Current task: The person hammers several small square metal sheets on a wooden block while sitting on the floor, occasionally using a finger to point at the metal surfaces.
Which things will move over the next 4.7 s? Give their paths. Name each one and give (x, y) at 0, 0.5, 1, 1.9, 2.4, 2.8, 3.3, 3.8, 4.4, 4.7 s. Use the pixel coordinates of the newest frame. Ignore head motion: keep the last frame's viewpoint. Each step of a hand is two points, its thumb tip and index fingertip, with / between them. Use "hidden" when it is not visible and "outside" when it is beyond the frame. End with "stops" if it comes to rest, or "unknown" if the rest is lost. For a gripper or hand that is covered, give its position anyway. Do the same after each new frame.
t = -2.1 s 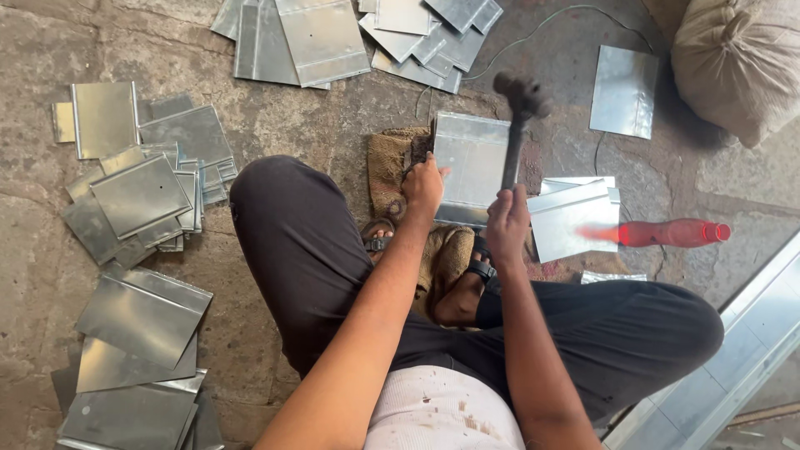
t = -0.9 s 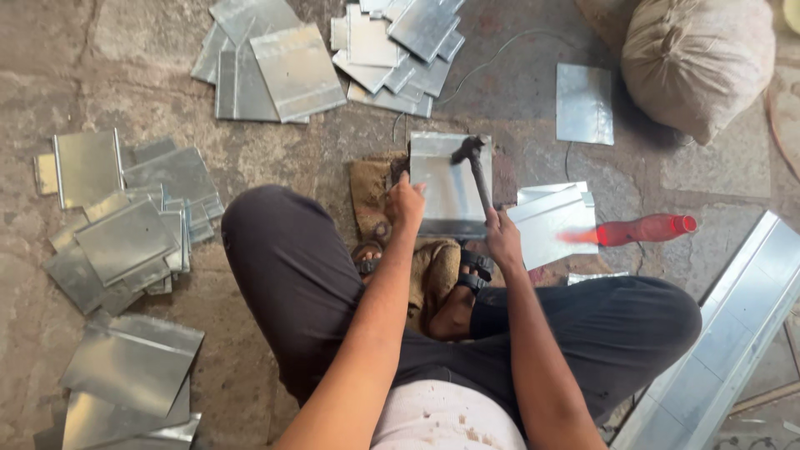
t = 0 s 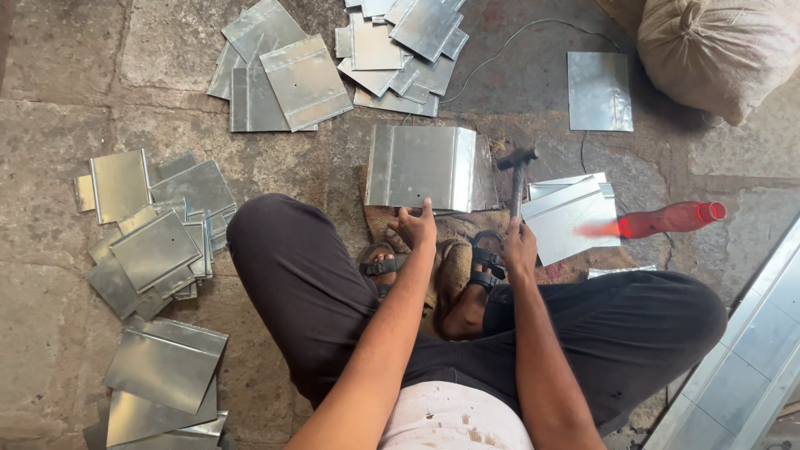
ball-peen hammer: (518, 184) (467, 185) (484, 183) (643, 170) (504, 185) (544, 223) (610, 217) (638, 165) (646, 157) (590, 221)
left hand: (427, 194)/(412, 208) (428, 191)/(382, 172) (412, 171)/(362, 161) (414, 166)/(369, 158) (412, 163)/(369, 154) (409, 164)/(367, 156) (412, 165)/(369, 156) (417, 171)/(372, 158) (418, 173)/(372, 158) (417, 177)/(367, 157)
right hand: (516, 214)/(509, 225) (478, 219)/(483, 222) (492, 223)/(486, 237) (570, 251)/(556, 243) (509, 242)/(504, 256) (524, 254)/(514, 256) (538, 256)/(524, 255) (561, 233)/(544, 229) (577, 233)/(564, 229) (544, 243)/(534, 236)

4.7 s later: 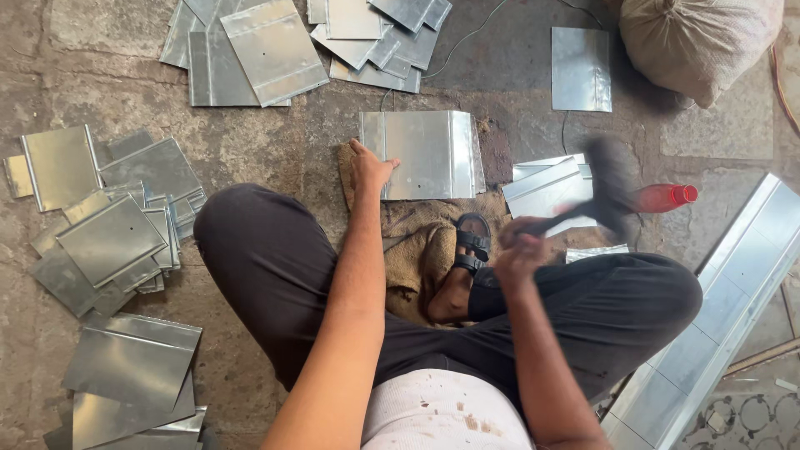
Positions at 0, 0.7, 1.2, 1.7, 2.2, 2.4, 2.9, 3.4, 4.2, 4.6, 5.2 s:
ball-peen hammer: (578, 210) (496, 183) (704, 215) (693, 126) (497, 139) (675, 152) (539, 111) (486, 133) (480, 160) (598, 164) (507, 176)
left hand: (400, 159)/(346, 136) (401, 162)/(348, 125) (401, 169)/(346, 127) (402, 173)/(347, 129) (402, 172)/(350, 128) (404, 175)/(352, 132) (402, 174)/(353, 132) (402, 172)/(350, 131) (400, 149)/(343, 128) stops
right hand: (533, 233)/(521, 224) (505, 213)/(495, 220) (584, 228)/(563, 205) (571, 207)/(550, 201) (508, 202)/(499, 217) (556, 211)/(536, 207) (532, 185)/(515, 197) (491, 179)/(484, 200) (491, 202)/(485, 220) (561, 214)/(539, 207) (500, 198)/(489, 208)

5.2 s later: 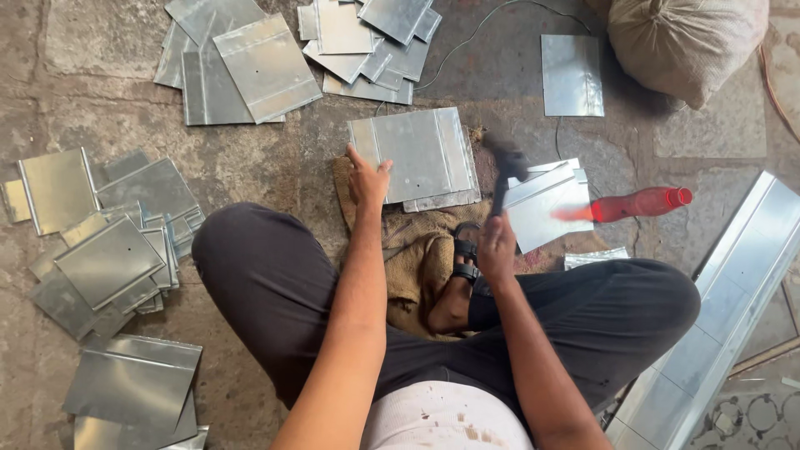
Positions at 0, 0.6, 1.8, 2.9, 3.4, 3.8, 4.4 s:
ball-peen hammer: (502, 185) (473, 200) (496, 205) (488, 195) stops
square metal sheet with a hole: (409, 156) (408, 154) (407, 157) (241, 97) stops
left hand: (393, 157)/(342, 138) (390, 155)/(341, 135) (362, 149)/(345, 148) (313, 157)/(310, 157) (323, 155)/(315, 153) (340, 167)/(326, 166) (349, 168)/(339, 170)
right hand: (497, 206)/(487, 216) (488, 223)/(484, 238) (472, 212)/(473, 213) (644, 267)/(662, 253) (559, 331)/(573, 345) (574, 342)/(556, 347) (557, 289)/(551, 291)

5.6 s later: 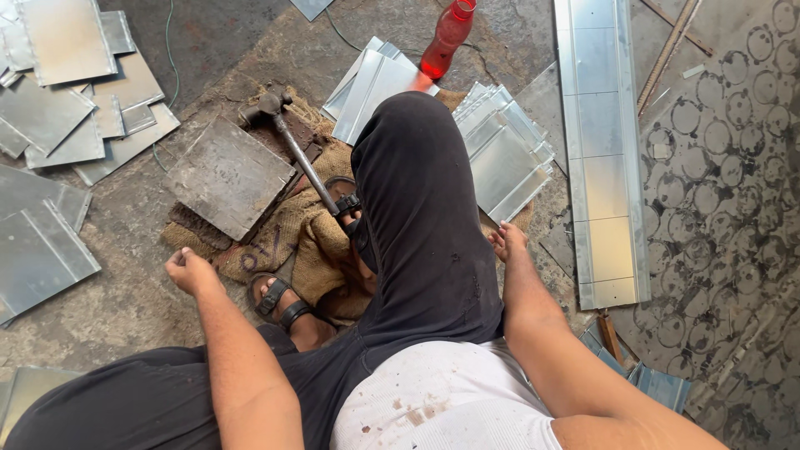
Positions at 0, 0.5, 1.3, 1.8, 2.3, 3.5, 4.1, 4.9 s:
ball-peen hammer: (298, 153) (298, 153) (298, 153) (298, 153) (306, 149) (354, 106) (340, 138) (299, 130)
square metal sheet with ridges: (500, 162) (515, 148) (271, 80) (216, 200) (215, 196) (195, 182) stops
left hand: (179, 242)/(177, 245) (182, 233)/(178, 239) (158, 207)/(169, 201) (197, 197)/(176, 195) (279, 166)/(253, 141) (245, 142)/(219, 121) stops
right hand: (499, 212)/(503, 218) (517, 149)/(514, 150) (360, 60)/(352, 46) (304, 180)/(257, 172) (308, 151)/(314, 155) (375, 163)/(373, 125) (375, 177)/(364, 150) (342, 158)/(329, 131)

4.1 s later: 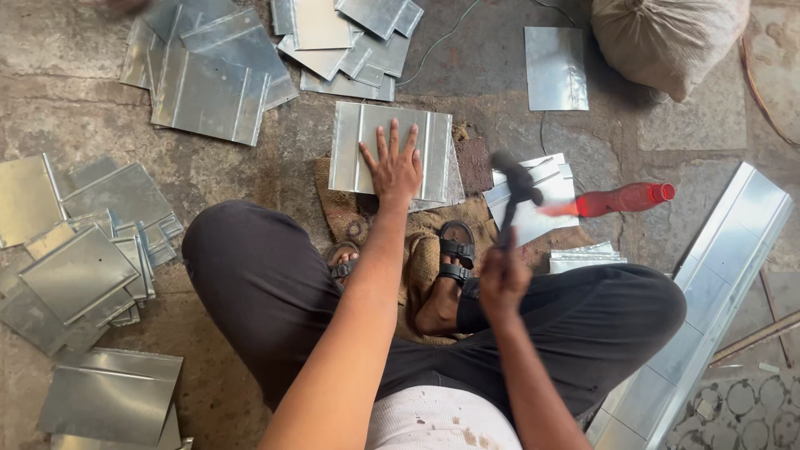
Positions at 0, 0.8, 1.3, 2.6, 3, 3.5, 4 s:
ball-peen hammer: (511, 209) (479, 176) (491, 171) (465, 162) (473, 160) (463, 171) (474, 174)
left hand: (417, 146)/(416, 120) (416, 146)/(414, 119) (416, 151)/(415, 124) (412, 159)/(413, 132) (412, 163)/(413, 135) (412, 159)/(408, 132) (411, 154)/(404, 127)
right hand: (495, 251)/(508, 227) (477, 216)/(485, 190) (484, 215)/(496, 189) (467, 188)/(471, 164) (468, 187)/(474, 165) (471, 189)/(478, 167) (475, 203)/(480, 180)

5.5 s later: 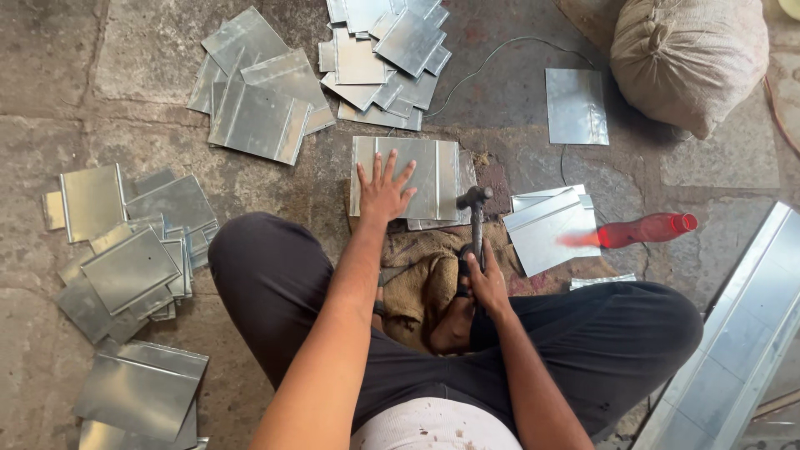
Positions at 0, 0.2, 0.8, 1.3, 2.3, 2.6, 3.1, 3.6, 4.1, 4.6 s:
ball-peen hammer: (476, 228) (469, 228) (452, 232) (460, 224) (688, 236) (470, 229) (623, 285) (597, 189) (501, 195) (494, 212)
square metal sheet with ridges: (404, 179) (403, 181) (400, 179) (408, 177) (412, 176) stops
left hand: (415, 186)/(414, 158) (415, 187)/(416, 161) (414, 183)/(415, 157) (422, 177)/(420, 149) (426, 175)/(420, 147) stops
right hand: (470, 258)/(485, 241) (467, 256)/(473, 247) (456, 259)/(456, 280) (465, 251)/(462, 270) (591, 263)/(568, 252) (486, 243)/(485, 254) (551, 277)/(536, 256) (550, 247)/(531, 254) (508, 236)/(499, 255) (505, 236)/(494, 253)

